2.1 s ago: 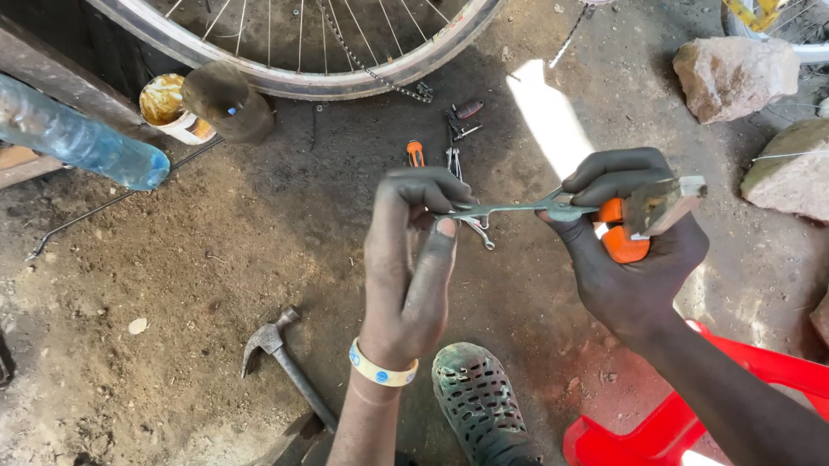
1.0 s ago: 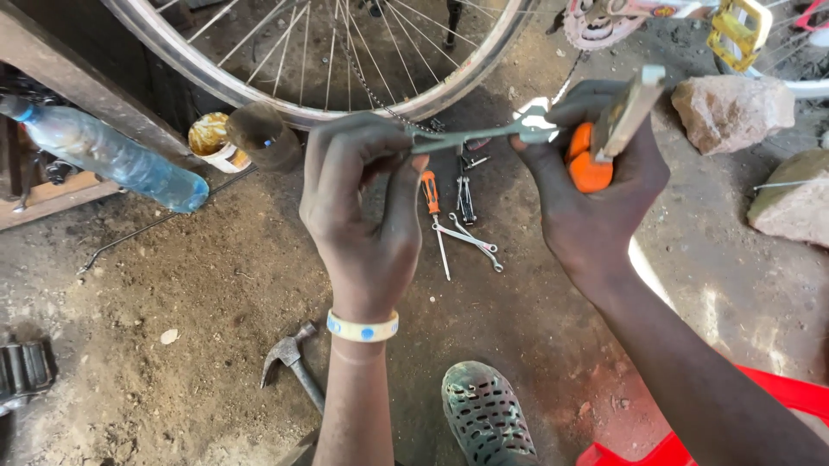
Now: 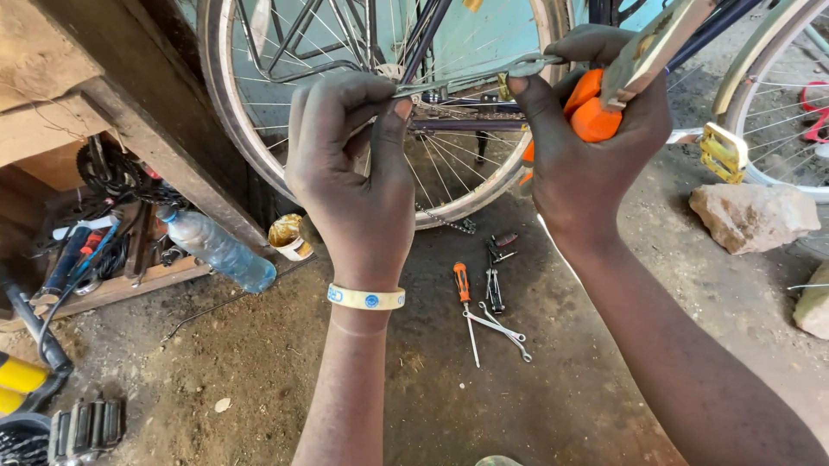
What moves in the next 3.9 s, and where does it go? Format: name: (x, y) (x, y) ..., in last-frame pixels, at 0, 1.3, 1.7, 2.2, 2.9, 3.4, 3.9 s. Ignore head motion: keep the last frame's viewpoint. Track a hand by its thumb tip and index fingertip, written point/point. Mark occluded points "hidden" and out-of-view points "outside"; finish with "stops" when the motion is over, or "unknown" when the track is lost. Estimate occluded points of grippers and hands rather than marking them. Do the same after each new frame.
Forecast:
silver metal derailleur cage plate: (473, 76) (470, 135) (471, 209) (472, 286) (498, 297) (506, 295) (496, 296)
orange-handled pliers: (609, 97) (606, 156) (584, 227) (571, 301) (591, 318) (599, 321) (594, 330)
left hand: (399, 97)/(393, 95) (404, 151)/(394, 148) (412, 218)/(401, 223) (422, 292)/(410, 293) (454, 297)/(446, 302) (467, 301)/(449, 284) (452, 297)/(432, 288)
right hand: (519, 70)/(560, 59) (524, 123)/(557, 119) (514, 202)/(543, 195) (507, 280)/(517, 281) (526, 300)/(552, 288) (533, 296)/(561, 271) (527, 312)/(557, 279)

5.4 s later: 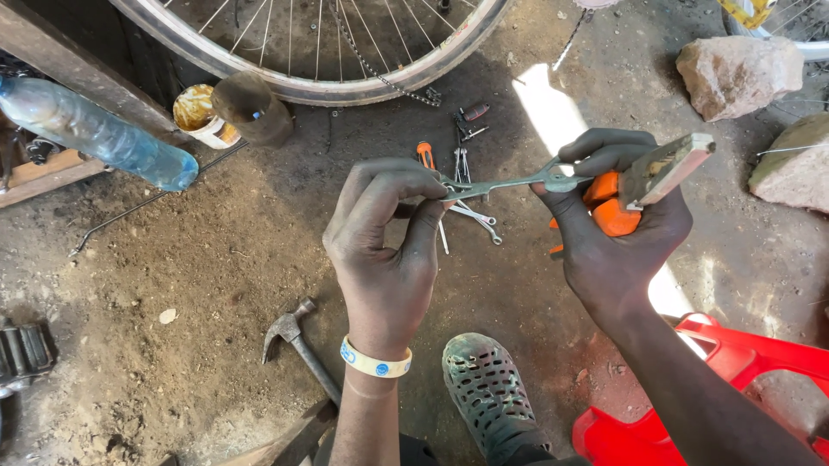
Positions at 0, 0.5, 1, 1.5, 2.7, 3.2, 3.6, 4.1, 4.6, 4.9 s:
silver metal derailleur cage plate: (505, 184) (506, 183) (501, 177) (496, 187) (404, 175) (413, 178) (422, 181) (443, 185) (450, 195) (457, 197)
orange-handled pliers: (619, 201) (620, 201) (614, 201) (604, 203) (443, 250) (453, 231) (466, 224) (486, 229) (477, 232) (479, 233)
left hand: (442, 190)/(442, 196) (440, 192)/(438, 198) (440, 190)/(432, 187) (465, 200)/(469, 192) (390, 191)/(404, 187) (396, 190)/(408, 188) (403, 192)/(418, 188) (424, 197)/(436, 194) (437, 201)/(439, 204) (439, 201)/(443, 205)
right hand: (539, 172)/(581, 173) (538, 175)/(578, 172) (533, 178)/(567, 160) (530, 181)/(555, 146) (434, 289)/(421, 273) (436, 264)/(431, 259) (450, 261)/(443, 237) (452, 261)/(465, 259) (461, 251)/(468, 254) (461, 250)/(470, 254)

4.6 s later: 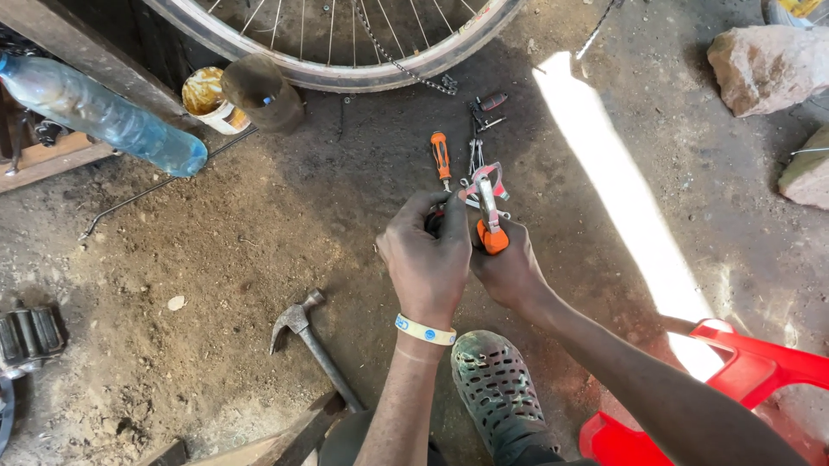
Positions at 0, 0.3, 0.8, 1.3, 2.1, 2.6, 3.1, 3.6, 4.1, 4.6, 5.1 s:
silver metal derailleur cage plate: (469, 192) (475, 193) (480, 193) (496, 195) (502, 183) (467, 178) (473, 193) (464, 195) (454, 207) stops
orange-handled pliers: (492, 229) (494, 230) (495, 227) (522, 227) (611, 198) (528, 215) (510, 229) (511, 231) (500, 231) (494, 232) (489, 224)
left hand: (455, 198)/(457, 201) (456, 198)/(461, 202) (463, 198)/(465, 198) (473, 202)/(479, 192) (472, 194)/(488, 178) (466, 206)/(465, 183) (461, 202)/(460, 199) (451, 207)/(452, 204) (452, 224)/(459, 241) (446, 226)/(444, 227) (444, 221)/(444, 222)
right hand: (474, 248)/(482, 252) (474, 247)/(484, 251) (473, 238)/(482, 243) (494, 221)/(496, 217) (554, 189)/(541, 173) (498, 211)/(493, 201) (499, 250)/(493, 247) (501, 253)/(501, 254) (488, 249)/(501, 252) (493, 242)/(494, 246) (490, 235)/(491, 240)

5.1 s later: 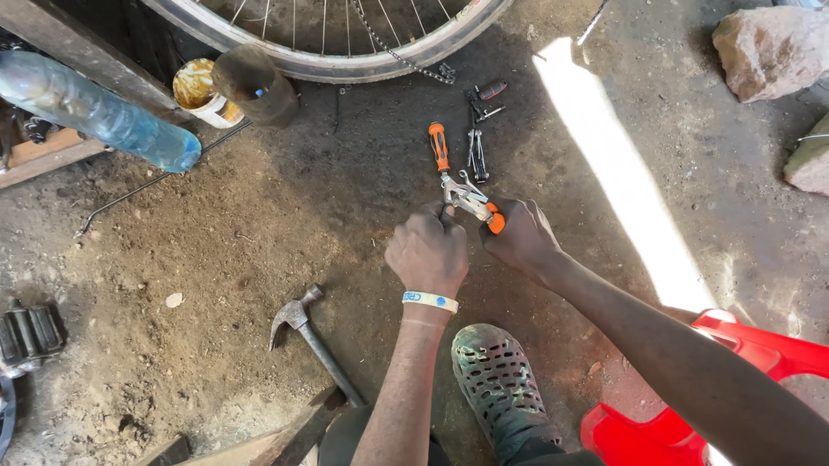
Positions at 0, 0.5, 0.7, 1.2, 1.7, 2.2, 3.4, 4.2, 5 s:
silver metal derailleur cage plate: (451, 198) (446, 193) (444, 193) (477, 183) (485, 176) (503, 174) (450, 162) (457, 172) (463, 187)
orange-handled pliers: (490, 216) (497, 212) (509, 203) (546, 183) (588, 183) (609, 184) (542, 193) (557, 178) (545, 193)
left hand: (443, 213)/(444, 214) (441, 211)/(439, 202) (439, 209)/(435, 197) (455, 197)/(464, 175) (452, 172)/(444, 181) (458, 166)/(451, 182) (395, 172)/(399, 181) (413, 182)/(411, 176) (433, 192)/(423, 185)
right hand: (490, 227)/(492, 232) (482, 230)/(482, 234) (480, 216)/(481, 222) (495, 185)/(503, 173) (522, 164)/(542, 152) (536, 153)/(562, 152) (509, 200)/(515, 173) (547, 182)/(559, 164) (527, 206)/(526, 177)

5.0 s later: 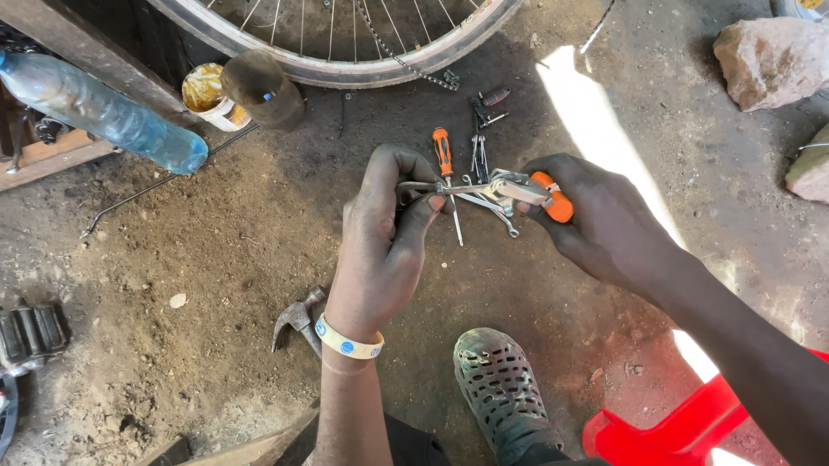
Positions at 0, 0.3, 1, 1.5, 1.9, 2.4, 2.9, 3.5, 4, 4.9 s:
silver metal derailleur cage plate: (466, 189) (466, 188) (472, 193) (468, 189) (459, 173) (465, 169) (484, 46) outside outside outside
orange-handled pliers: (547, 197) (551, 195) (538, 194) (533, 191) (546, 174) (595, 147) (681, 42) outside outside outside
left hand: (437, 194)/(427, 186) (437, 189)/(429, 188) (481, 195)/(453, 201) (472, 192)/(447, 199) (454, 170)/(442, 174) (451, 175)/(441, 175) (424, 59)/(402, 57) outside outside outside
right hand: (529, 210)/(529, 181) (540, 209)/(550, 186) (540, 210)/(537, 187) (537, 200)/(535, 185) (543, 183)/(539, 138) (528, 163)/(525, 144) (592, 30)/(598, 42) outside outside outside

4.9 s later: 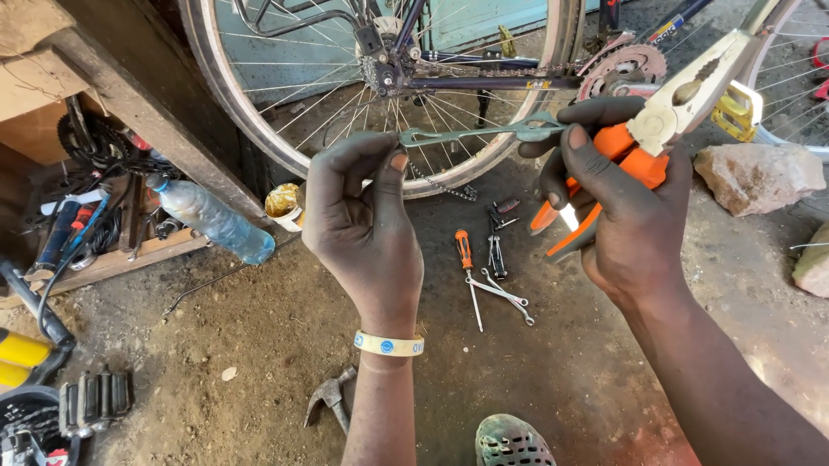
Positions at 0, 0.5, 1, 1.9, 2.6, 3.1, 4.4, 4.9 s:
silver metal derailleur cage plate: (479, 132) (475, 143) (469, 155) (470, 227) (437, 239) (435, 242) (452, 249) (449, 249)
orange-handled pliers: (640, 145) (632, 158) (622, 167) (584, 204) (503, 295) (480, 304) (490, 299) (492, 302)
left hand: (395, 154)/(384, 143) (393, 166)/(382, 156) (396, 177)/(374, 170) (434, 234)/(436, 219) (420, 255)/(434, 248) (417, 266)/(432, 254) (441, 257)/(449, 267) (441, 255)/(449, 266)
right hand: (569, 130)/(570, 126) (565, 143)/(564, 138) (555, 154)/(552, 149) (529, 205)/(525, 195) (488, 327)/(466, 314) (472, 338)/(469, 352) (476, 319)/(485, 322) (475, 319)/(478, 314)

